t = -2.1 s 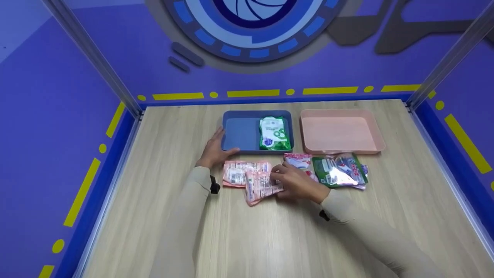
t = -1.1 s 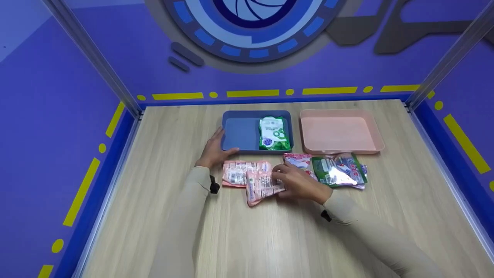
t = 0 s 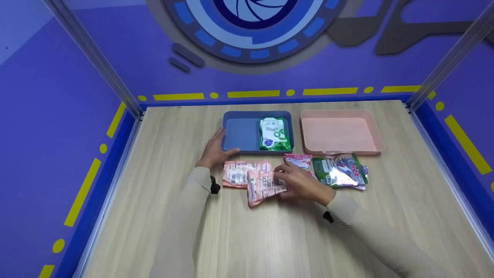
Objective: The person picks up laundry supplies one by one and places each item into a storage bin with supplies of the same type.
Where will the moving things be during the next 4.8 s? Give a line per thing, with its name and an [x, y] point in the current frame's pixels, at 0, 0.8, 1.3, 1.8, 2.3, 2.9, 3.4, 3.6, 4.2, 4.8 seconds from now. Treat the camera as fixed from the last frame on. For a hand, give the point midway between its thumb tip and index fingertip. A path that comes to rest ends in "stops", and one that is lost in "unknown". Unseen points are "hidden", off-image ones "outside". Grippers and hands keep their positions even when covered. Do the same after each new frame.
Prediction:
pink laundry pouch: [266, 186] [266, 184] [266, 183] [266, 181] [267, 180] [268, 176] [267, 169] [267, 165] [266, 155] [263, 146]
right hand: [279, 191] [281, 190] [281, 189] [281, 187] [281, 186] [281, 182] [279, 175] [279, 171] [277, 161] [273, 153]

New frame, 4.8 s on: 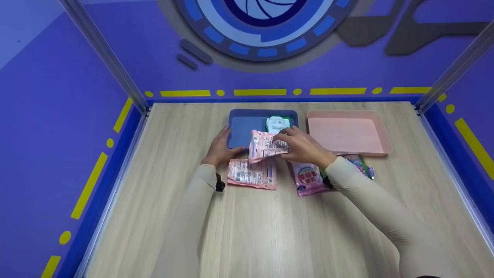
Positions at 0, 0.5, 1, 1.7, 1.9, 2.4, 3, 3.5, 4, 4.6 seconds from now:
pink laundry pouch: [269, 145] [266, 137] [262, 130] [260, 124] [259, 123] [255, 122] [252, 123] stops
right hand: [279, 152] [275, 144] [271, 137] [268, 131] [266, 129] [262, 128] [257, 129] [256, 132] stops

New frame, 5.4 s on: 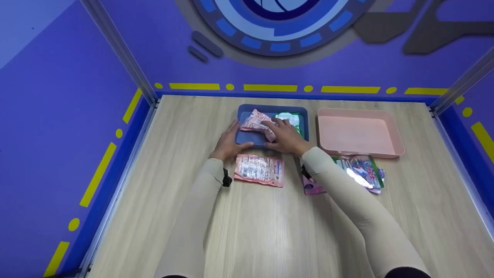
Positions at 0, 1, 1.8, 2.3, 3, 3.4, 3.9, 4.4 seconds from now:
right hand: [265, 136] [267, 155] [264, 165] [261, 169] [261, 171] [260, 172] stops

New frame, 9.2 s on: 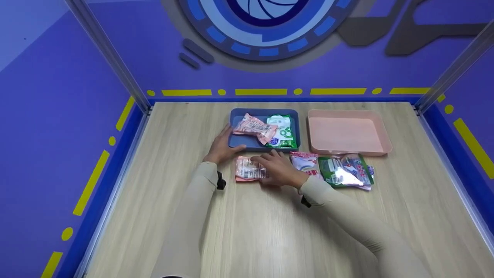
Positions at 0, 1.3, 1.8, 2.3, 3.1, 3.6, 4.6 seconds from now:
pink laundry pouch: [258, 169] [264, 170] [265, 170] [266, 171] [271, 170] [273, 170] [279, 168]
right hand: [258, 173] [264, 175] [266, 174] [267, 175] [272, 174] [275, 174] [284, 175]

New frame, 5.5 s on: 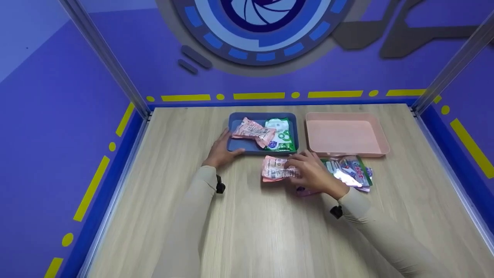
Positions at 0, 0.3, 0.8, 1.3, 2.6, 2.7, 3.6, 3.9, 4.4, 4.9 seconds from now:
pink laundry pouch: [283, 169] [284, 169] [285, 169] [285, 169] [284, 163] [284, 162] [282, 157] [281, 156] [280, 153] [280, 150]
right hand: [289, 177] [290, 177] [291, 177] [291, 177] [291, 172] [291, 171] [289, 166] [288, 164] [287, 161] [286, 158]

